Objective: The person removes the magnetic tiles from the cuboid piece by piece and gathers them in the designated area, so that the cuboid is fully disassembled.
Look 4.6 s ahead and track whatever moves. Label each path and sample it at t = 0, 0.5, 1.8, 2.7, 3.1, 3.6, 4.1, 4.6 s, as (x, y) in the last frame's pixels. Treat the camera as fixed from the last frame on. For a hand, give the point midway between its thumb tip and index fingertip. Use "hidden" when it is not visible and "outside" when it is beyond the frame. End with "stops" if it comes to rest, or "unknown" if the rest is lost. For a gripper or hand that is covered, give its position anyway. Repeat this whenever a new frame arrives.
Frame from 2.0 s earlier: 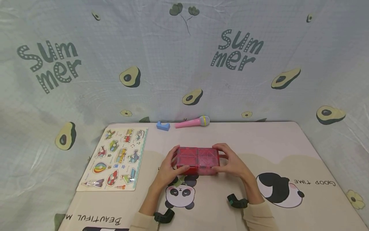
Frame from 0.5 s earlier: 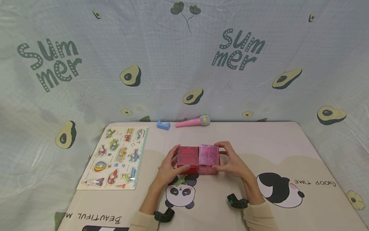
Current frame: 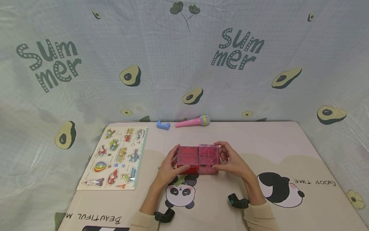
pink square magnetic tile: (209, 155) (211, 153) (224, 132) stops
right hand: (211, 156) (214, 152) (227, 133) (231, 132) (230, 132) (230, 133) (231, 134) (233, 131)

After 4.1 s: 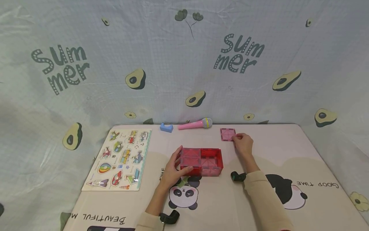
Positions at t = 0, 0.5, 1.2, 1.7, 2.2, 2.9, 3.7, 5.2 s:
right hand: (233, 136) (235, 133) (230, 133) (223, 140) (216, 150) (216, 153) (222, 154) (228, 162)

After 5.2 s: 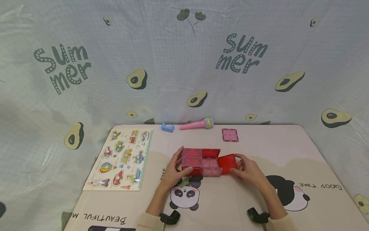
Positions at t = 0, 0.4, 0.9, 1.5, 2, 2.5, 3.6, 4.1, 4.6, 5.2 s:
red square magnetic tile: (228, 164) (228, 163) (230, 158) (235, 148) (241, 138) (246, 133) (250, 134) stops
right hand: (230, 163) (231, 160) (234, 157) (240, 148) (246, 140) (251, 135) (255, 135) (255, 139) (255, 139) (257, 137)

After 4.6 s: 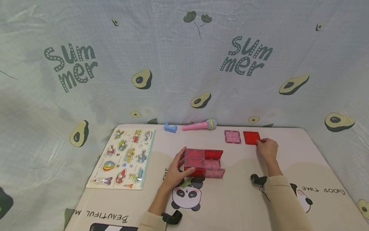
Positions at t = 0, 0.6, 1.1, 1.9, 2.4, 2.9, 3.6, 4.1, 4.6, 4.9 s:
right hand: (257, 142) (259, 139) (257, 134) (244, 134) (233, 144) (224, 156) (218, 170) (218, 173) (219, 174) (219, 176)

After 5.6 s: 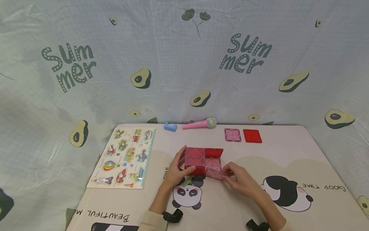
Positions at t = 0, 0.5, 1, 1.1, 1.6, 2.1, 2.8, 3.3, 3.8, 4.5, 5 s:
pink square magnetic tile: (216, 174) (218, 174) (222, 172) (223, 171) (229, 165) (234, 155) (248, 144) (258, 136) (265, 133) (273, 130) (274, 132)
right hand: (220, 176) (223, 176) (227, 172) (228, 171) (235, 166) (240, 158) (255, 147) (265, 140) (272, 136) (279, 132) (280, 134)

